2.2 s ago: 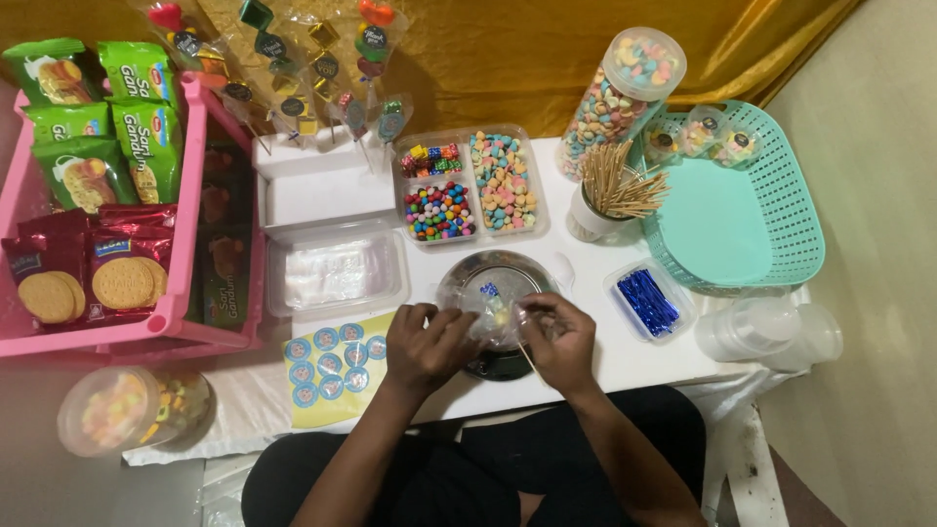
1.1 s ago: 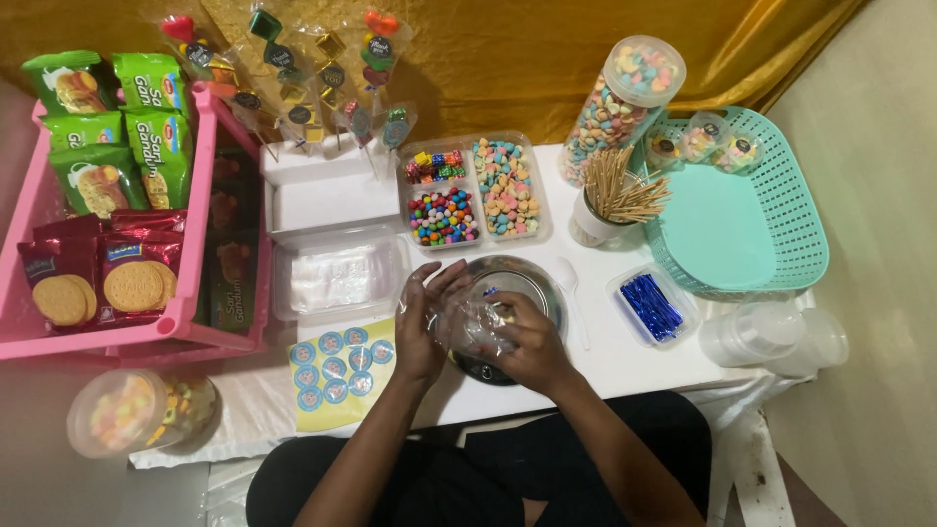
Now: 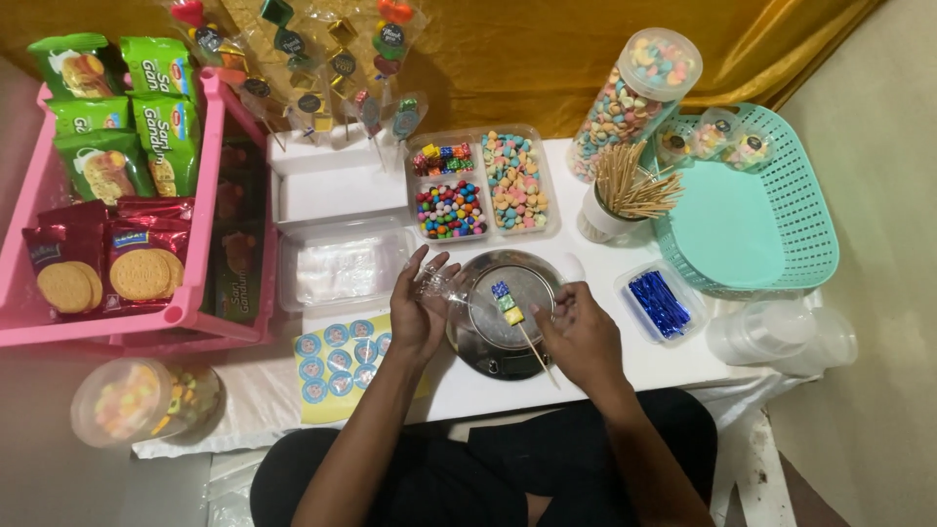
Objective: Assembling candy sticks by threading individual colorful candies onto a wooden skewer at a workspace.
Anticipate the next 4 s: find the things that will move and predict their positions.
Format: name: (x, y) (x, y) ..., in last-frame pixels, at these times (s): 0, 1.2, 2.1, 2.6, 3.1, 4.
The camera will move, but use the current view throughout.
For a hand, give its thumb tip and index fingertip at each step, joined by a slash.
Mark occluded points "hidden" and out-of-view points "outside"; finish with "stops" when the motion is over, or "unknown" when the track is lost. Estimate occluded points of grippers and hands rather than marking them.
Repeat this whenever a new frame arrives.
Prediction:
wooden skewer with blue, green and yellow candies: (514, 316) (524, 328) (537, 342) stops
small clear plastic bag: (444, 287) (472, 307) (480, 320) (482, 327) stops
left hand: (416, 263)/(426, 247) (473, 294)/(476, 272) (489, 312)/(499, 298) (494, 316)/(503, 301) stops
right hand: (533, 313)/(560, 303) (529, 331)/(543, 326) (541, 345)/(545, 335) (544, 346)/(544, 346) (540, 346)/(541, 341) (536, 337)/(532, 328)

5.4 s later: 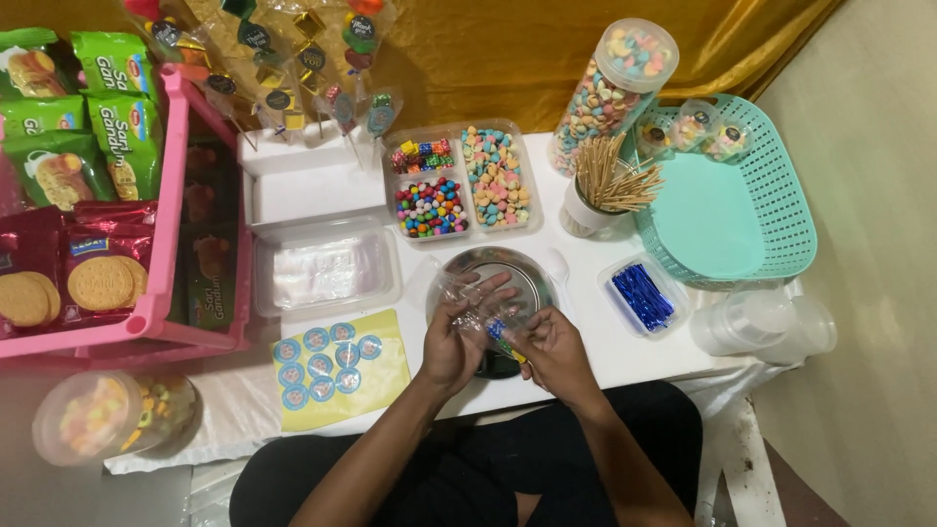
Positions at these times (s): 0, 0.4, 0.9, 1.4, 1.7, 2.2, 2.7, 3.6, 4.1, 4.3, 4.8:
wooden skewer with blue, green and yellow candies: (514, 350) (513, 351) (514, 355) (509, 349) (507, 341) (509, 332) (509, 324) (501, 325) (506, 321) stops
small clear plastic bag: (471, 309) (478, 310) (495, 323) (495, 320) (494, 317) (497, 309) (499, 310) (502, 322) stops
left hand: (467, 306)/(477, 276) (478, 309)/(492, 282) (501, 324)/(517, 299) (496, 318)/(511, 296) (493, 312)/(523, 292) (506, 309)/(514, 299) (511, 315)/(518, 312) (506, 303)/(508, 299) (502, 315)/(503, 311) (509, 317)/(507, 313) (520, 318)/(515, 306)
right hand: (509, 334)/(524, 328) (504, 336)/(528, 318) (510, 335)/(532, 318) (517, 347)/(521, 318) (514, 336)/(525, 314) (515, 329)/(523, 327) (515, 334)/(527, 330) (513, 353)/(506, 339) (507, 332)/(509, 344) (505, 330)/(510, 344) (510, 347)/(514, 357)

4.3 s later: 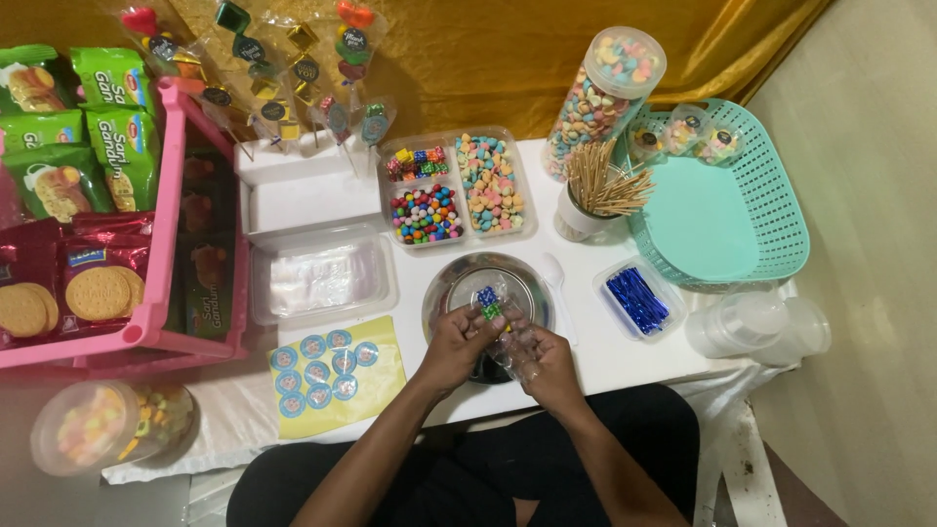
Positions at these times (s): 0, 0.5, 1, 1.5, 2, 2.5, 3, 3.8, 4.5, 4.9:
wooden skewer with blue, green and yellow candies: (499, 322) (496, 320) (464, 300) (483, 308) (479, 306) (485, 312) (500, 306) (507, 321) (487, 310) (504, 314)
small clear plastic bag: (501, 326) (497, 323) (467, 302) (488, 313) (483, 310) (488, 317) (501, 309) (509, 318) (490, 310) (507, 311)
left hand: (504, 321)/(502, 316) (513, 321)/(509, 309) (475, 293)/(471, 289) (495, 309)/(491, 289) (495, 304)/(490, 297) (502, 309)/(500, 304) (508, 321)/(517, 322) (509, 331)/(522, 345) (477, 320)/(479, 350) (498, 324)/(504, 344)
right hand: (499, 333)/(504, 347) (505, 350)/(508, 359) (515, 355)/(495, 336) (525, 330)/(523, 312) (499, 343)/(497, 339) (500, 337)/(484, 358) (506, 332)/(496, 349) (513, 311)/(507, 323) (492, 337)/(478, 320) (503, 329)/(498, 327)

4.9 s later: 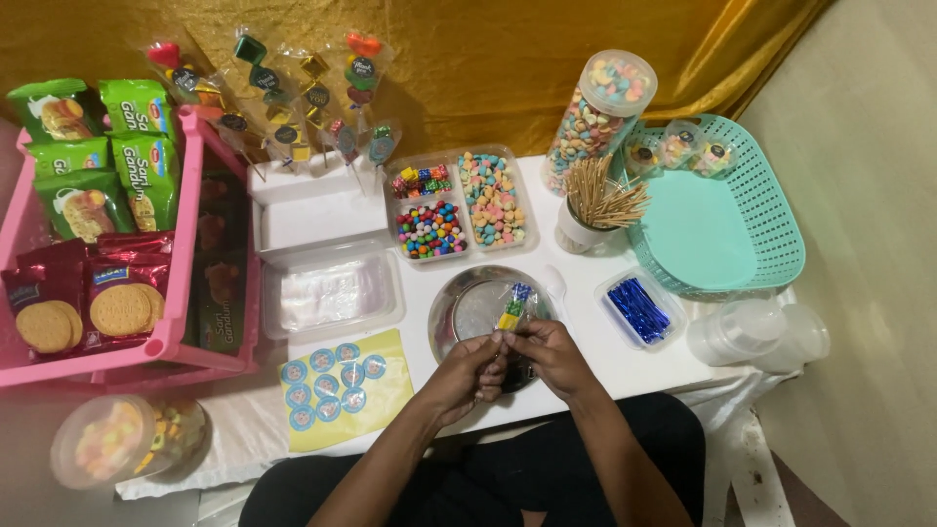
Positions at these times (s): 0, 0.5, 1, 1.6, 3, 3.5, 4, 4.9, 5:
wooden skewer with blue, green and yellow candies: (507, 322) (497, 314) (508, 323) (497, 316) (474, 304) (472, 301) (496, 311) (500, 323) (499, 324)
small clear plastic bag: (509, 319) (498, 311) (510, 320) (500, 313) (477, 300) (475, 297) (498, 307) (503, 319) (504, 320)
blue metallic twist tie: hidden hidden hidden hidden hidden (645, 285) (481, 317) (497, 336) (496, 334)
left hand: (501, 332)/(507, 351) (487, 327)/(502, 354) (501, 335)/(515, 359) (491, 331)/(505, 346) (471, 319)/(484, 332) (468, 318)/(482, 333) (488, 331)/(505, 348) (489, 331)/(495, 366) (489, 329)/(495, 363)
right hand: (506, 337)/(501, 335) (496, 329)/(494, 330) (505, 336)/(500, 332) (525, 328)/(523, 307) (637, 311)/(636, 314) (654, 286)/(654, 283) (499, 329)/(496, 326) (509, 328)/(501, 326) (508, 331)/(499, 315)

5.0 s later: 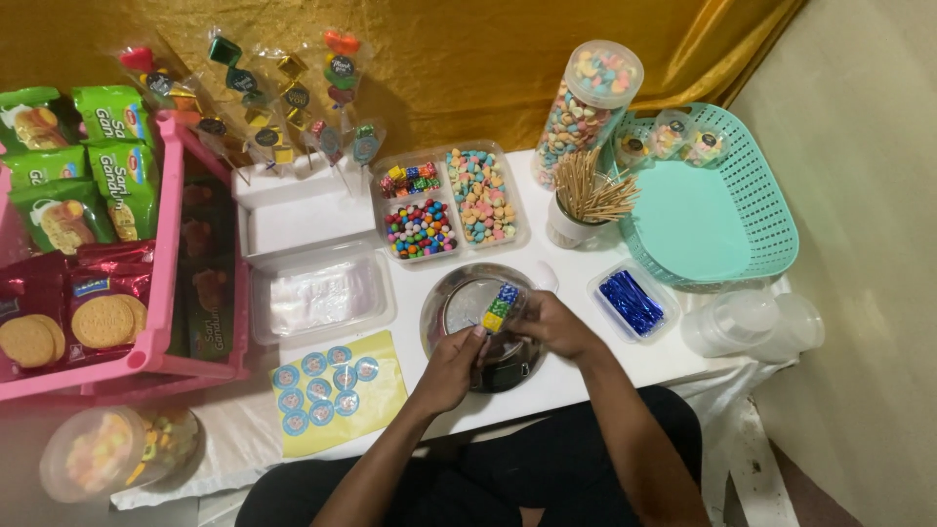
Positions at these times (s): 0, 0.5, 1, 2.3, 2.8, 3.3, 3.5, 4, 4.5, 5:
wooden skewer with blue, green and yellow candies: (490, 322) (511, 342) (497, 334) (469, 302) (475, 301) (493, 322) (494, 326) (489, 313) (473, 307) (484, 311)
small clear plastic bag: (495, 318) (517, 338) (500, 337) (470, 296) (478, 298) (496, 317) (497, 322) (490, 310) (476, 303) (485, 309)
blue metallic twist tie: (488, 332) (495, 343) (485, 327) (468, 317) (472, 315) (487, 334) (489, 338) (484, 327) stops
left hand: (480, 327)/(487, 361) (498, 342)/(491, 377) (488, 333)/(494, 365) (461, 313)/(466, 337) (468, 314)/(473, 322) (484, 325)/(485, 336) (487, 329)/(487, 342) (477, 322)/(484, 331) (465, 318)/(477, 320) (474, 324)/(484, 323)
right hand: (499, 328)/(490, 312) (494, 334)/(465, 327) (484, 309)/(495, 293) (476, 313)/(477, 315) (476, 312)/(478, 319) (487, 332)/(462, 324) (489, 339)/(467, 327) (483, 326)/(485, 325) (478, 329)/(479, 321) (483, 323)/(482, 322)

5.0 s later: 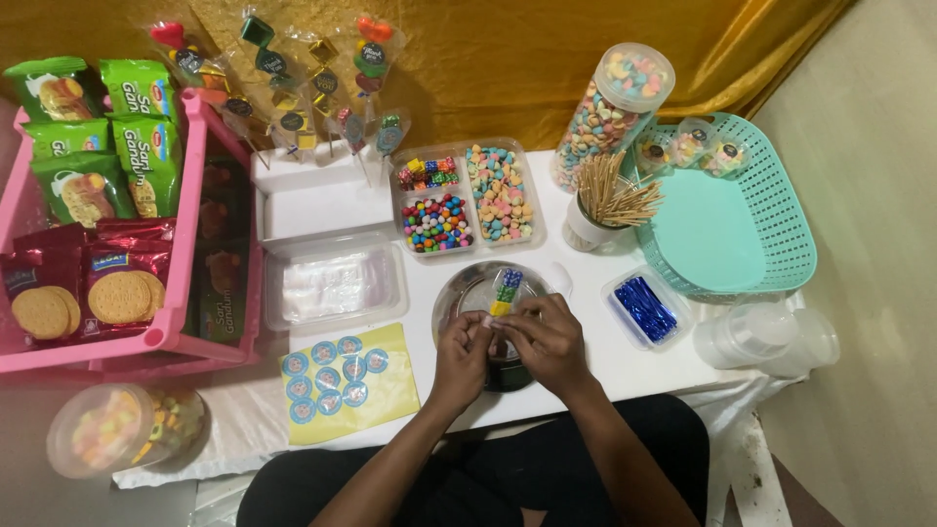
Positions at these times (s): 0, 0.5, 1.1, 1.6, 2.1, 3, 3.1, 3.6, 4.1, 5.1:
small clear plastic bag: (501, 306) (507, 307) (497, 308) (493, 308) (502, 308) (492, 321) stops
round blue sticker: (375, 360) (375, 360) (375, 360) (375, 360) (375, 360) (375, 360) (375, 360) (375, 360) (380, 358) (513, 308)
left hand: (488, 321)/(497, 321) (491, 327)/(500, 324) (496, 319)/(494, 316) (490, 319)/(488, 313) (492, 320)/(495, 313) (410, 349)/(412, 336) (371, 359)/(377, 341) (362, 361)/(370, 354) (373, 361)/(378, 354) (485, 306)/(461, 303)
right hand: (499, 320)/(498, 319) (500, 322)/(516, 289) (507, 325)/(520, 275) (497, 317)/(498, 307) (501, 324)/(503, 320) (502, 333)/(506, 315) (500, 333)/(505, 314) (498, 335)/(505, 315) (499, 335)/(505, 314) (511, 306)/(512, 300)

